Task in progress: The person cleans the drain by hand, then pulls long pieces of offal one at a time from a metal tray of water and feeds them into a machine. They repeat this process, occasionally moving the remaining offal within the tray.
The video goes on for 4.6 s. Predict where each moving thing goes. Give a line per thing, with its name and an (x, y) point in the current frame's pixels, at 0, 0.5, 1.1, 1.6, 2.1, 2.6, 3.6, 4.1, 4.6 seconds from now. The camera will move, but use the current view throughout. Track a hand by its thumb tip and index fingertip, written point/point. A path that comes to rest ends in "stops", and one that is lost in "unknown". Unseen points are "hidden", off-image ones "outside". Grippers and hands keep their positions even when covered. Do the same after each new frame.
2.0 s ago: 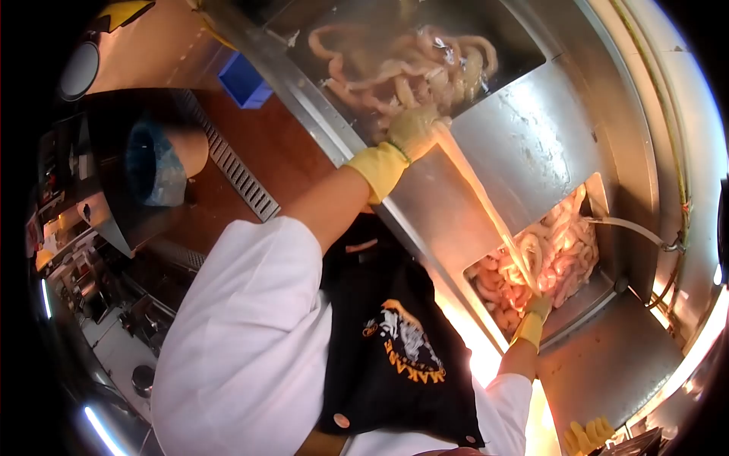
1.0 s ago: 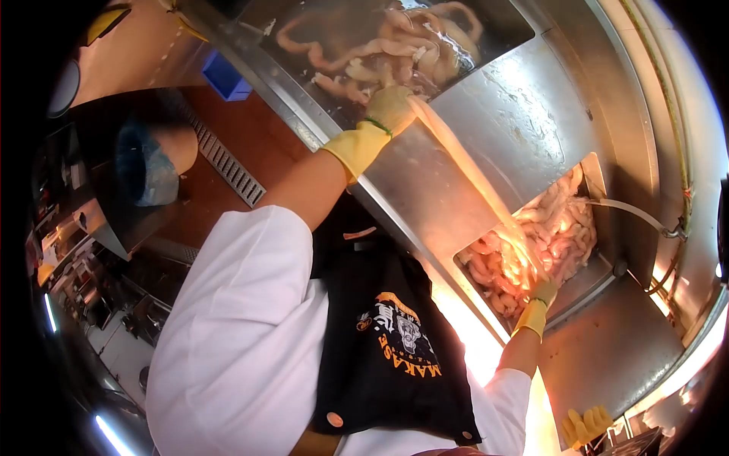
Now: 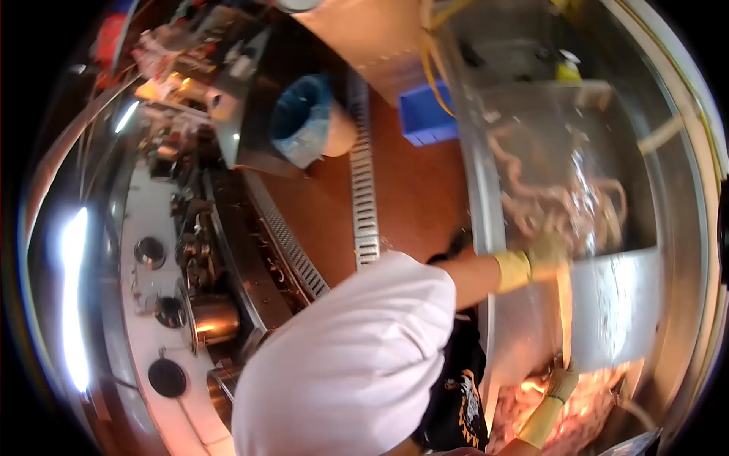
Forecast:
long pale pink intestine: (565, 310) (554, 331) (565, 310) (524, 442) hidden hidden hidden hidden hidden
long pale pink intestine: hidden hidden hidden hidden (529, 207) (573, 225) (562, 347) (577, 310) (565, 340)
left hand: (568, 264)/(566, 252) (560, 254)/(558, 251) (562, 257)/(555, 256) (556, 235)/(555, 234) (521, 216)/(527, 215) (594, 213)/(591, 224) (586, 276)/(583, 269) (589, 272)/(584, 263) (579, 268)/(575, 267)
right hand: (556, 356)/(557, 357) (544, 433)/(551, 434) (567, 338)/(569, 338) (520, 452)/(524, 455) (544, 296)/(567, 292) (553, 229)/(562, 224) (541, 424)/(543, 427) (572, 341)/(588, 330) (535, 428)/(546, 425)

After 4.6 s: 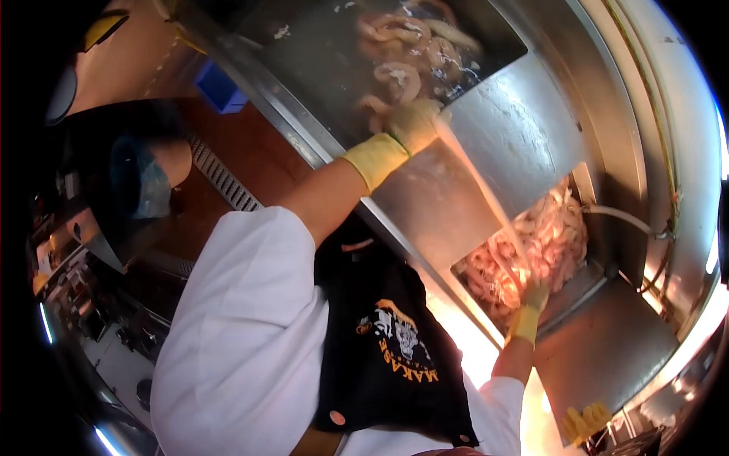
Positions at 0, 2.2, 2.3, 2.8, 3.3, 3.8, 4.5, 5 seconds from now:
long pale pink intestine: (483, 188) (487, 188) (489, 203) (443, 136) (501, 206) hidden hidden hidden
long pale pink intestine: hidden hidden hidden hidden hidden hidden (418, 71) (403, 112)
left hand: (444, 116)/(440, 116) (448, 121)/(433, 118) (449, 124)/(434, 121) (443, 122)/(432, 122) (439, 110)/(427, 114) (420, 110)/(413, 112) (279, 53)/(278, 51) (407, 114)/(405, 108)
right hand: (520, 276)/(528, 267) (527, 266)/(533, 264) (524, 294)/(532, 290) (441, 149)/(455, 135) (523, 275)/(527, 275) (521, 196)/(529, 184) (383, 101)/(391, 99) (405, 114)/(410, 117)

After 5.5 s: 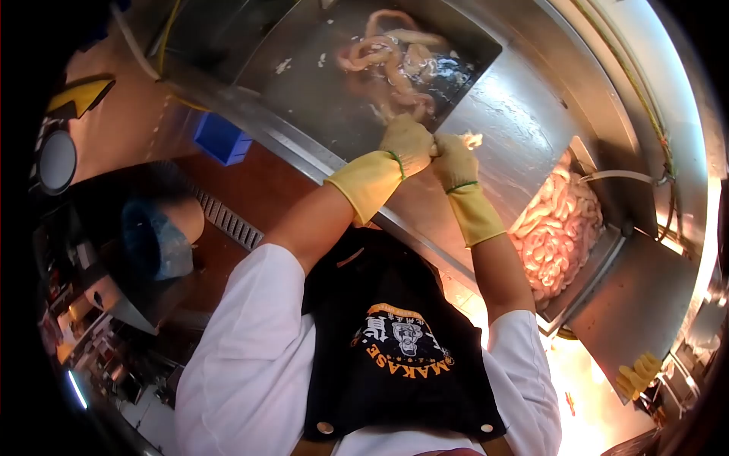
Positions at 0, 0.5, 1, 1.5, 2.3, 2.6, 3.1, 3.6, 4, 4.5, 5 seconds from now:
long pale pink intestine: (431, 141) (443, 165) (477, 175) (466, 188) (483, 187) (468, 187) (460, 164) (480, 197) (433, 144) (482, 195) (431, 147)
left hand: (429, 149)/(422, 147) (445, 163)/(430, 145) (453, 153)/(435, 123) (444, 146)/(437, 140) (441, 136)/(431, 134) (434, 137)/(428, 139) (443, 142)/(430, 135) (435, 142)/(432, 140) (438, 147)/(435, 149) (425, 150)/(427, 132) (431, 147)/(437, 143)
right hand: (433, 149)/(430, 145) (457, 182)/(458, 181) (515, 202)/(517, 199) (539, 231)/(545, 230) (561, 261)/(565, 258) (529, 226)/(543, 215) (490, 181)/(492, 181) (553, 267)/(559, 261) (429, 153)/(435, 149) (553, 275)/(554, 277) (426, 153)/(425, 134)

